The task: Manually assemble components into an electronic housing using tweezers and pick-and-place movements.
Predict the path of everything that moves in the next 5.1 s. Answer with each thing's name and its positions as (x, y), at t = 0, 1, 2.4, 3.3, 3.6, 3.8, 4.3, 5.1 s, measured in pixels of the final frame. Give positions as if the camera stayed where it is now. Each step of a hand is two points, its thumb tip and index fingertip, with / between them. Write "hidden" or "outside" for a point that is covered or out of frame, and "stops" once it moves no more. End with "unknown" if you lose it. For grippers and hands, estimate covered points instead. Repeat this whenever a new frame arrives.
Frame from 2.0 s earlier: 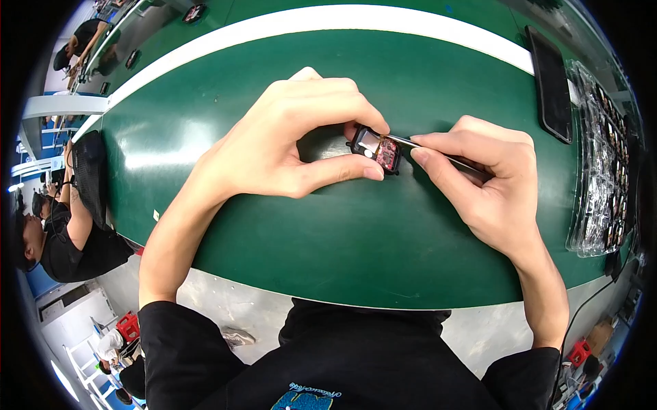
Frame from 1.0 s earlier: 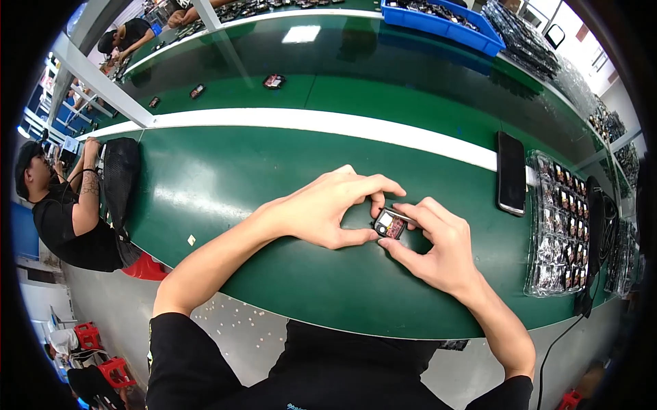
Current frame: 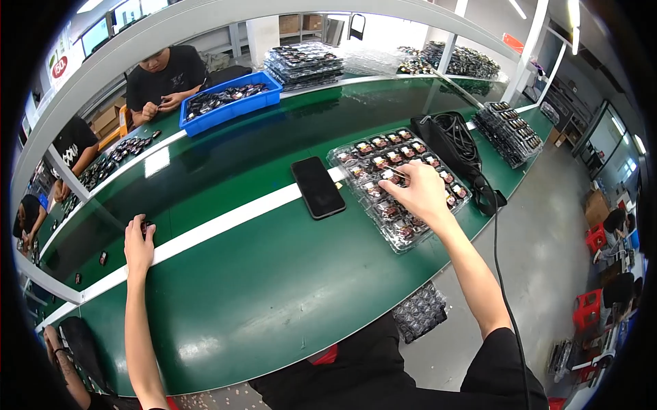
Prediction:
metal tweezers: (398, 173) (266, 246) (272, 267) (267, 270) stops
black watch housing with red circuit board: (147, 228) (227, 272) (235, 277) (231, 277) (231, 277) (232, 278) (231, 277) (229, 283)
left hand: (149, 226)/(143, 216) (241, 291)/(230, 253) (251, 300)/(243, 275) (248, 297)/(238, 275) (248, 296)/(239, 275) (245, 299)/(239, 272) (245, 297)/(237, 272) (240, 305)/(237, 275)
right hand: (383, 186)/(402, 178) (262, 249)/(257, 245) (270, 269)/(266, 267) (268, 272)/(263, 270) (265, 273)/(259, 269) stops

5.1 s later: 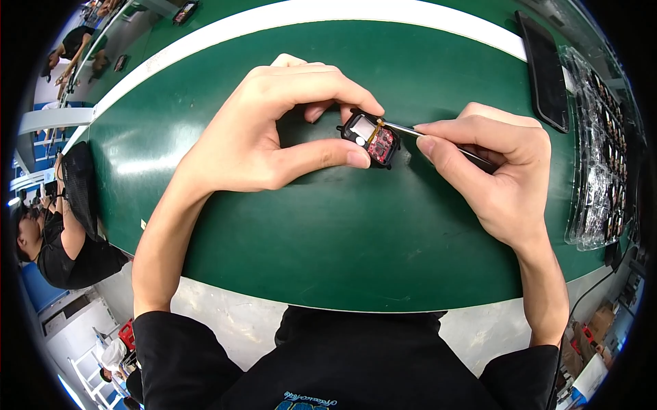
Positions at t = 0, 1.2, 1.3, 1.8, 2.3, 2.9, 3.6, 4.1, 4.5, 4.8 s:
metal tweezers: (436, 141) (434, 147) (435, 149) (443, 142) (432, 145) (397, 142) (612, 197) (571, 162) (432, 117) (439, 143)
black watch housing with red circuit board: (371, 138) (371, 141) (372, 141) (373, 138) (371, 137) (381, 151) (607, 188) (607, 195) (607, 195) hidden
black watch housing with red circuit board: (185, 12) (185, 12) (185, 12) (185, 12) (185, 12) (185, 12) outside (416, 124) (373, 139) (371, 136)
left hand: (345, 171)/(370, 114) (353, 166)/(373, 125) (352, 167)/(375, 125) (356, 171)/(380, 113) (358, 171)/(380, 118) (338, 179)/(373, 107) outside (382, 150)/(401, 93) (363, 169)/(374, 109) (362, 177)/(377, 117)
right hand: (429, 145)/(421, 129) (429, 150)/(422, 137) (427, 150)/(418, 137) (439, 143)/(433, 128) (429, 146)/(426, 137) (378, 173)/(392, 129) (598, 193)/(611, 190) (566, 169)/(556, 145) (427, 128)/(411, 105) (430, 146)/(424, 128)

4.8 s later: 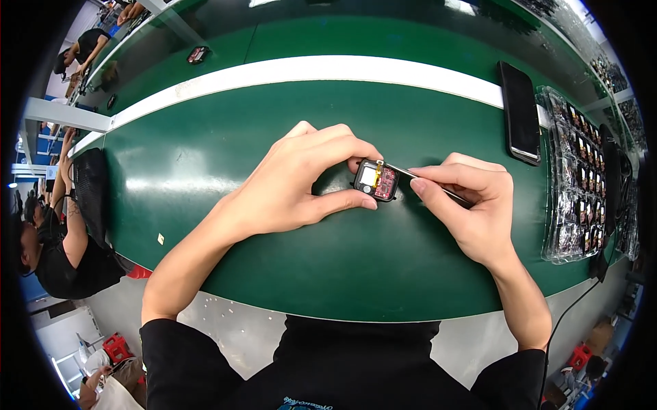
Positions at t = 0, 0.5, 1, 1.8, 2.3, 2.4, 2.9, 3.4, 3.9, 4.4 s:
metal tweezers: (425, 182) (417, 187) (413, 183) (420, 184) (418, 186) (418, 186) (415, 187) (416, 193) (428, 173) (426, 183)
black watch housing with red circuit board: (376, 180) (374, 179) (373, 181) (372, 178) (367, 182) (367, 182) (367, 184) (368, 186) (371, 183) (396, 188)
left hand: (363, 210)/(377, 162) (358, 207)/(374, 160) (352, 204)/(373, 158) (354, 200)/(372, 158) (344, 205)/(370, 160) (345, 204)/(369, 160) (350, 208)/(371, 167) (354, 207)/(371, 171) (364, 210)/(380, 169) (380, 207)/(398, 158)
right hand: (418, 185)/(413, 171) (411, 188)/(406, 177) (408, 184)/(402, 173) (413, 185)/(409, 169) (408, 185)/(404, 174) (408, 185)/(403, 174) (405, 188)/(401, 178) (410, 191)/(404, 183) (424, 179)/(423, 169) (403, 197)/(406, 172)

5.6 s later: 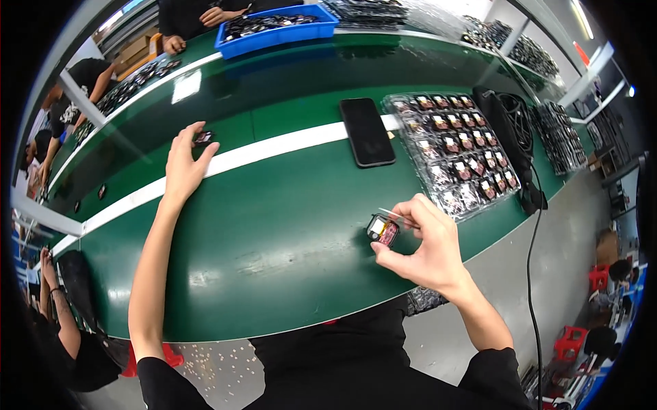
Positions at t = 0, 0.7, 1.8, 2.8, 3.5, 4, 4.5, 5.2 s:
metal tweezers: (398, 216) (489, 199) (300, 217) (298, 221) (295, 222) (298, 224) stops
black watch housing with red circuit board: (383, 230) (469, 196) stops
black watch housing with red circuit board: (203, 137) (259, 220) (263, 231) (263, 228) (262, 229) (261, 235) stops
left hand: (214, 146)/(203, 124) (258, 238)/(269, 201) (267, 251)/(267, 217) (264, 247)/(260, 218) (262, 249)/(260, 219) (259, 257)/(262, 223) (261, 258)/(264, 226) (261, 257)/(263, 230)
right hand: (379, 245)/(397, 220) (465, 200)/(480, 190) (295, 220)/(290, 215) (297, 225)/(289, 213) (294, 223)/(282, 213) (294, 227)/(285, 221) stops

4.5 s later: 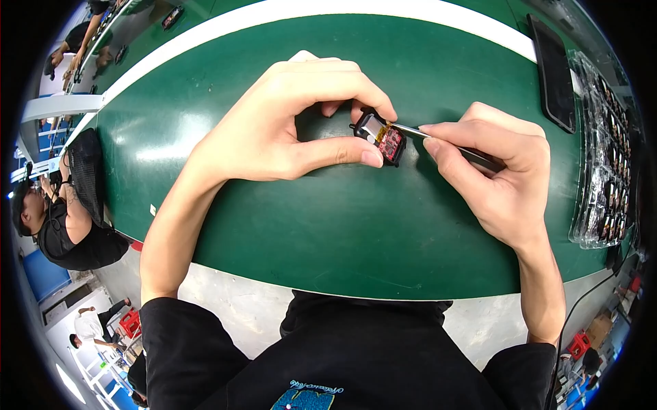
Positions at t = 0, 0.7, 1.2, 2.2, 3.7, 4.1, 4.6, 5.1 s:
metal tweezers: (447, 145) (446, 149) (463, 113) (588, 94) (424, 75) (431, 74) (438, 70) (438, 113)
black watch housing with red circuit board: (380, 138) (378, 138) (379, 137) (571, 76) (594, 75) stops
black watch housing with red circuit board: (172, 16) (172, 16) (172, 16) (172, 16) (395, 84) (406, 94) (393, 98) (381, 100)
left hand: (361, 169)/(387, 119) (363, 167)/(383, 124) (367, 169)/(388, 114) (281, 61)/(275, 24) (346, 106)/(371, 66) (347, 116)/(364, 56) (334, 121)/(348, 73) (362, 135)/(381, 83)
right hand: (436, 146)/(427, 131) (437, 149)/(431, 133) (455, 118)/(451, 97) (564, 95)/(580, 82) (413, 78)/(418, 69) (420, 81)/(427, 74) (429, 74)/(428, 64) (431, 115)/(424, 97)

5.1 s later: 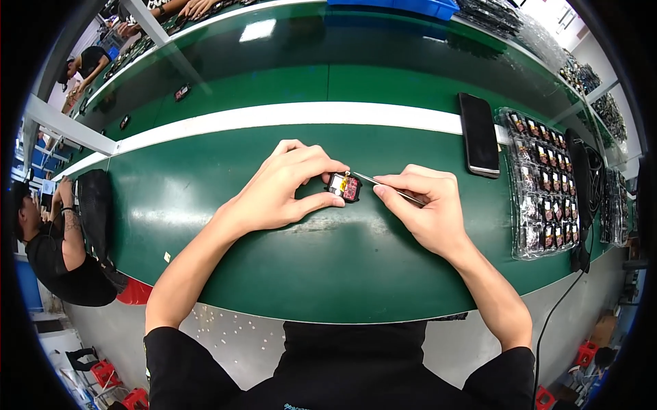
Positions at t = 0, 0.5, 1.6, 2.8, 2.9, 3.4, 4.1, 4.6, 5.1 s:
metal tweezers: (386, 188) (382, 191) (377, 188) (380, 195) (382, 194) (379, 199) (361, 192) (349, 189) (350, 189)
black watch housing with red circuit board: (344, 187) (343, 184) (341, 180) (336, 186) (335, 186) (339, 186) (349, 187) (358, 205) (355, 209)
left hand: (336, 207)/(348, 171) (334, 208)/(348, 174) (335, 207)/(346, 173) (326, 212)/(342, 183) (327, 211)/(342, 183) (325, 210)/(340, 182) (326, 220)/(339, 176) (329, 169)/(331, 94) unknown
right hand: (381, 189)/(376, 178) (377, 192)/(372, 184) (377, 192)/(372, 179) (374, 197)/(368, 187) (376, 196)/(370, 187) (377, 200)/(370, 191) (349, 211)/(351, 180) (349, 218)/(355, 189) (349, 223)/(356, 194)

